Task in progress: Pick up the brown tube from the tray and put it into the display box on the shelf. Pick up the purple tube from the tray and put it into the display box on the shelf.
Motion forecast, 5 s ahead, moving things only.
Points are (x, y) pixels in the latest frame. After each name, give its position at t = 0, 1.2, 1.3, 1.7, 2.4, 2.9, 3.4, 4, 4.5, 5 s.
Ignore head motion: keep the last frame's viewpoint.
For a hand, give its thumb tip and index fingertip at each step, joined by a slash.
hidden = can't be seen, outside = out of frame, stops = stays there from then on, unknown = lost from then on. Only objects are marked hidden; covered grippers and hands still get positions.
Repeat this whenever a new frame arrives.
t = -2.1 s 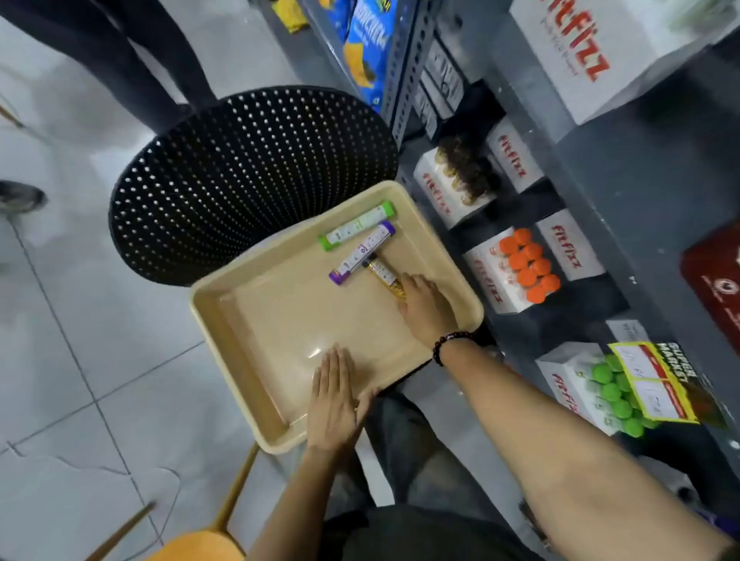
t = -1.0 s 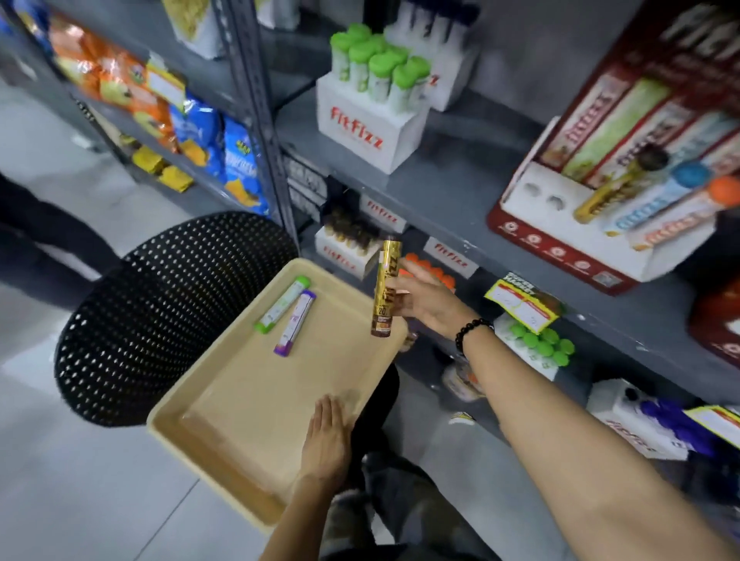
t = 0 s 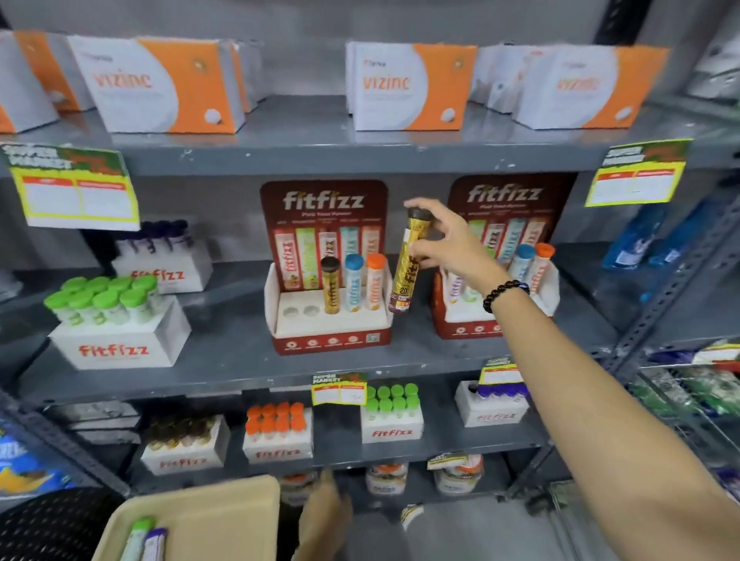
brown tube: (409, 260) (512, 262) (508, 263) (503, 264) (501, 273) (501, 271) (494, 272) stops
purple tube: (154, 548) (154, 548) (154, 548) (154, 548) (154, 548) (154, 548) (154, 548) (154, 548) (154, 548) outside
left hand: (345, 476)/(329, 449) (472, 353)/(420, 334) (465, 354)/(419, 335) (460, 361)/(421, 336) (455, 363)/(422, 335) (454, 361)/(421, 335) (371, 406)/(334, 388) outside outside outside
right hand: (411, 250)/(403, 203) (514, 251)/(504, 229) (511, 252)/(501, 232) (505, 250)/(495, 232) (502, 263)/(495, 244) (503, 262)/(499, 234) (395, 279)/(383, 265) (175, 533)/(175, 530) outside/(165, 544) outside/(162, 549)

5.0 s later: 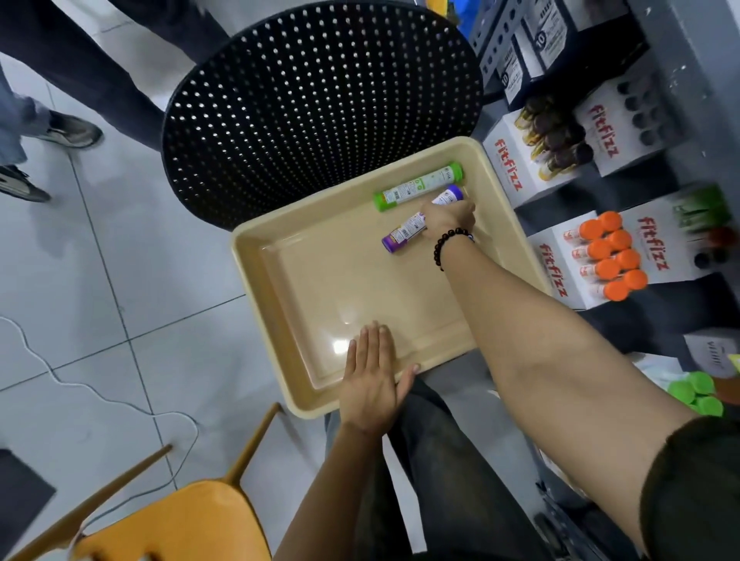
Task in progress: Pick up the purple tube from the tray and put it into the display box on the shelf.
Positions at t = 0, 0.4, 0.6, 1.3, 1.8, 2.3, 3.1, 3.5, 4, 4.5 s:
purple tube: (422, 219) (459, 221) (545, 205) hidden hidden hidden hidden hidden outside hidden
left hand: (411, 354)/(378, 337) (413, 354)/(379, 345) (433, 360)/(394, 339) outside outside outside outside outside outside outside
right hand: (421, 207)/(445, 207) (463, 210)/(485, 177) (547, 194)/(597, 131) unknown

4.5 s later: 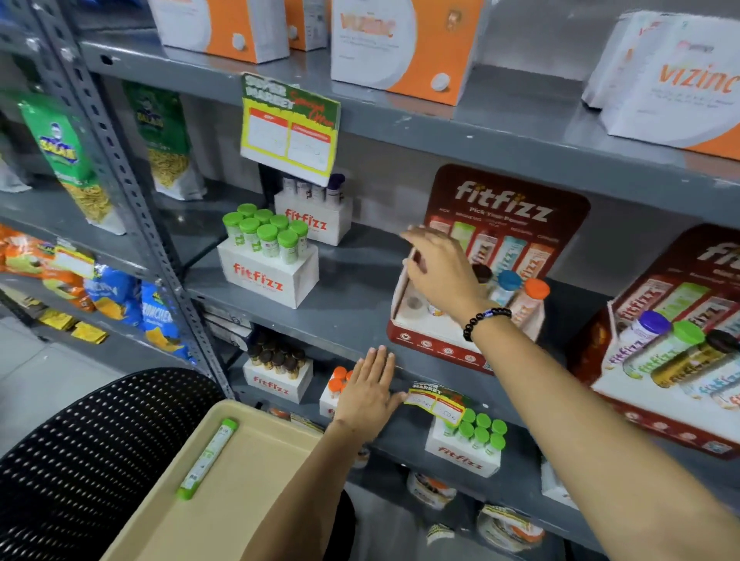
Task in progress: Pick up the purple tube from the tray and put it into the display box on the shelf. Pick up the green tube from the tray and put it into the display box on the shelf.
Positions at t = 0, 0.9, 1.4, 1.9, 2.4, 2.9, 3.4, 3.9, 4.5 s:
green tube: (208, 458) (208, 458) (209, 466) (225, 474) (239, 450) (349, 329) (439, 273) (431, 278) (428, 278)
left hand: (405, 384)/(389, 345) (299, 555)/outside (304, 555)/(273, 554) (301, 554)/(275, 557) (297, 551)/outside (355, 443)/(329, 434) (419, 381)/(394, 342) (424, 388)/(396, 343) (427, 387)/(398, 343)
right hand: (409, 257)/(403, 229) (250, 464)/(227, 460) (235, 450)/(213, 439) (256, 436)/(239, 435) (244, 439)/(236, 428) (350, 309)/(340, 292) (442, 248)/(435, 228) (432, 257)/(422, 239) (431, 266)/(420, 247)

